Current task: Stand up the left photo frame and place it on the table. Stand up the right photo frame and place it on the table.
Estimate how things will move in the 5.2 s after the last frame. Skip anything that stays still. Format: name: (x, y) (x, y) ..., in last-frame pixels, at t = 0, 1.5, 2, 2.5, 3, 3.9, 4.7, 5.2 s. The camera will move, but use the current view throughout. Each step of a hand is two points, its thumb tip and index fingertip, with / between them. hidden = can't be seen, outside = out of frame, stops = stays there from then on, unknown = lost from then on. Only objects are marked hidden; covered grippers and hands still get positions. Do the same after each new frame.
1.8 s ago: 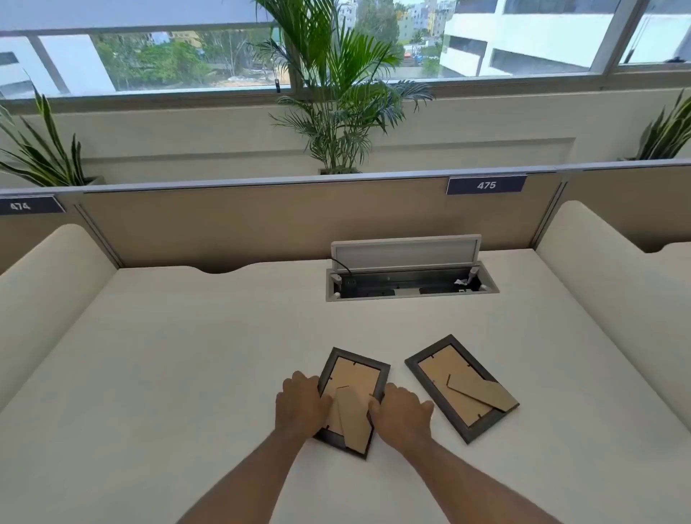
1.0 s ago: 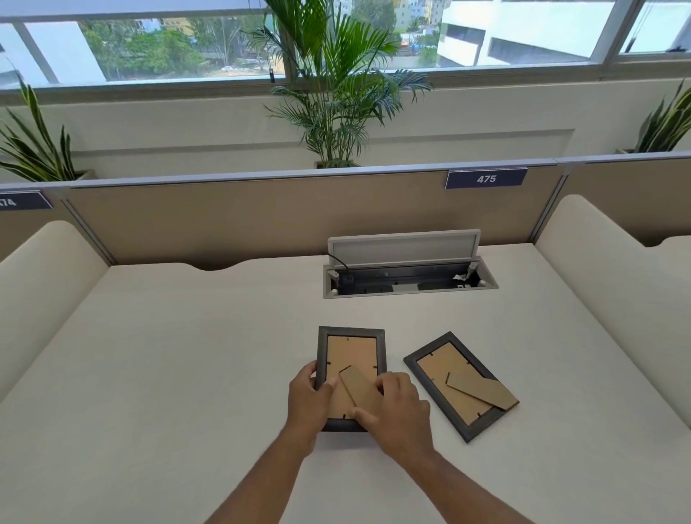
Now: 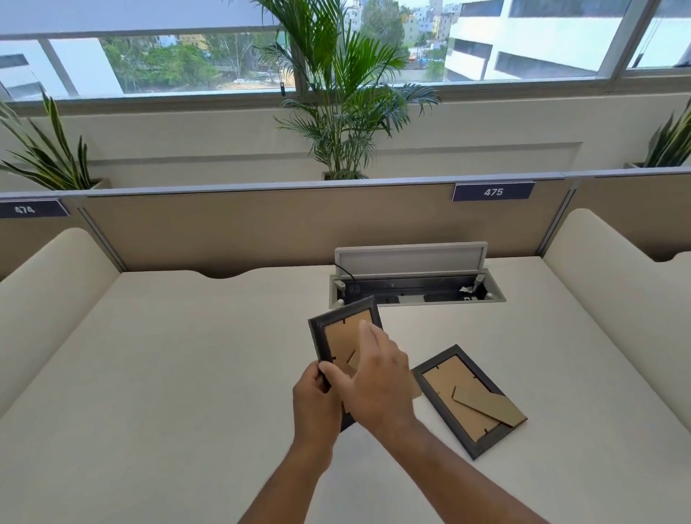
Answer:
brown photo frame: (348, 359) (275, 328) (254, 323) (255, 327) stops
black photo frame: (468, 401) (468, 401) (468, 401) (468, 401) (468, 401) (468, 401) (444, 408) (413, 410)
left hand: (337, 377)/(346, 379) (250, 334)/(253, 319) (227, 330)/(226, 319) (229, 338)/(229, 326) (229, 341)/(230, 329) (325, 381)/(311, 370) (424, 415)/(427, 410) (388, 413)/(372, 389)
right hand: (322, 358)/(357, 319) (300, 321)/(294, 308) (274, 334)/(273, 313) (274, 339)/(275, 318) (274, 345)/(276, 325) (392, 350)/(421, 327) (467, 393)/(476, 396) (425, 429)/(439, 408)

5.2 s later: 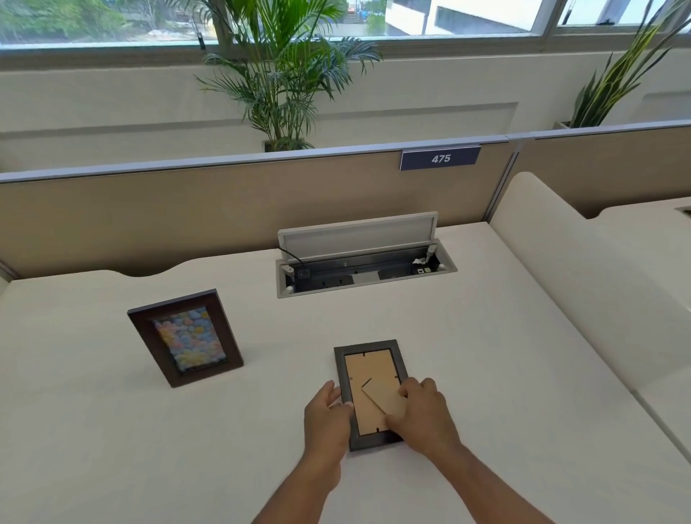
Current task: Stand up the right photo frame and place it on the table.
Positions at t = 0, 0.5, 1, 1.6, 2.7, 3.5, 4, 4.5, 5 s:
black photo frame: (374, 394) (369, 392) (356, 379) (359, 336) (340, 338) (305, 314) stops
left hand: (347, 408)/(329, 383) (355, 421)/(343, 386) (350, 413)/(338, 376) (383, 389)/(365, 363) (298, 352)/(312, 342) (276, 331)/(278, 315) (275, 337)/(278, 323) (274, 355)/(261, 343) (180, 399)/(163, 388)
right hand: (386, 417)/(399, 392) (382, 413)/(396, 394) (372, 399)/(387, 369) (329, 318)/(366, 277) (376, 295)/(370, 280) (328, 330)/(324, 307) (327, 335)/(327, 311) (328, 355)/(354, 334) (249, 388)/(267, 356)

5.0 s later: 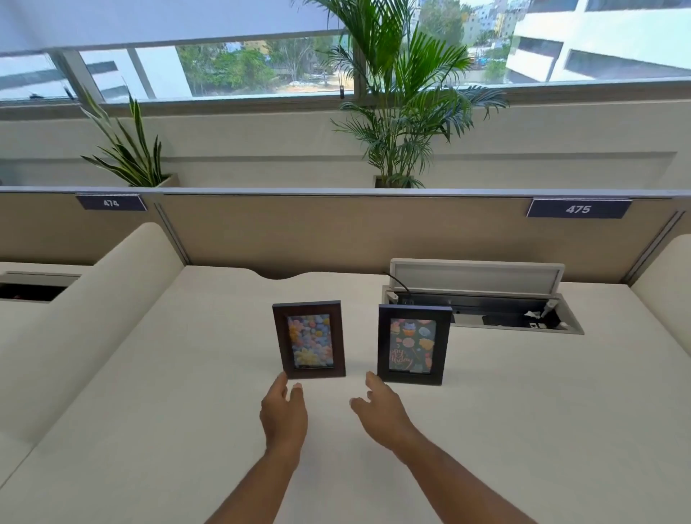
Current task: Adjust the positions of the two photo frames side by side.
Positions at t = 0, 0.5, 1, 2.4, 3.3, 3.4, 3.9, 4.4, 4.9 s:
brown photo frame: (310, 340) (307, 337) (276, 318) (223, 299) stops
black photo frame: (412, 345) (412, 345) (412, 345) (412, 345) (412, 345) (412, 345) (410, 346) (410, 346) (397, 340)
left hand: (295, 389)/(282, 376) (281, 386)/(293, 351) (253, 369)/(262, 334) (227, 339)/(206, 329) (350, 345)/(337, 322) (357, 355)/(345, 331) (380, 383)/(372, 356) (379, 391)/(394, 362) (369, 388)/(370, 350)
right hand: (355, 397)/(370, 372) (326, 381)/(336, 350) (298, 359)/(298, 330) (263, 321)/(280, 304) (463, 305)/(466, 296) (465, 329)/(467, 321) (442, 374)/(446, 362) (436, 381)/(441, 366) (420, 378)/(429, 355)

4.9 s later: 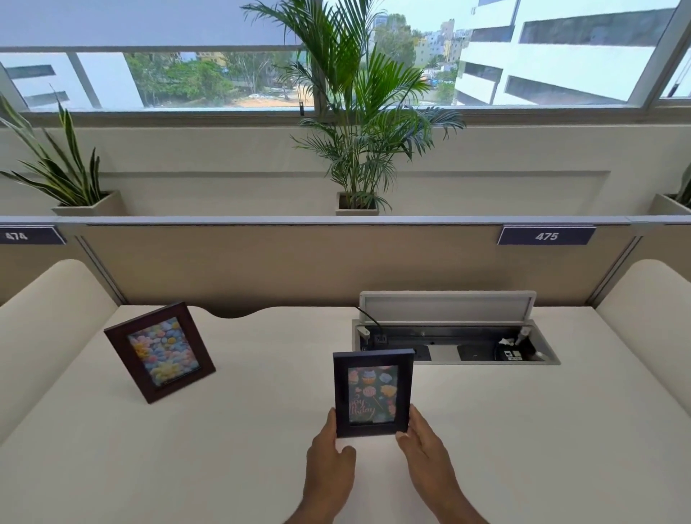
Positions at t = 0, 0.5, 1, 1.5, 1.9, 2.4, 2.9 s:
black photo frame: (373, 393) (307, 356) (256, 328) (247, 323) (242, 319) stops
left hand: (343, 457)/(342, 407) (291, 412)/(275, 373) (254, 378)/(228, 352) (242, 372)/(216, 349) (243, 371)/(213, 349) (246, 373)/(213, 352) (275, 403)/(247, 376)
right hand: (401, 438)/(408, 407) (332, 388)/(339, 361) (281, 351)/(280, 330) (270, 349)/(270, 327) (265, 343)/(273, 317) (261, 348)/(284, 318) (298, 374)/(313, 352)

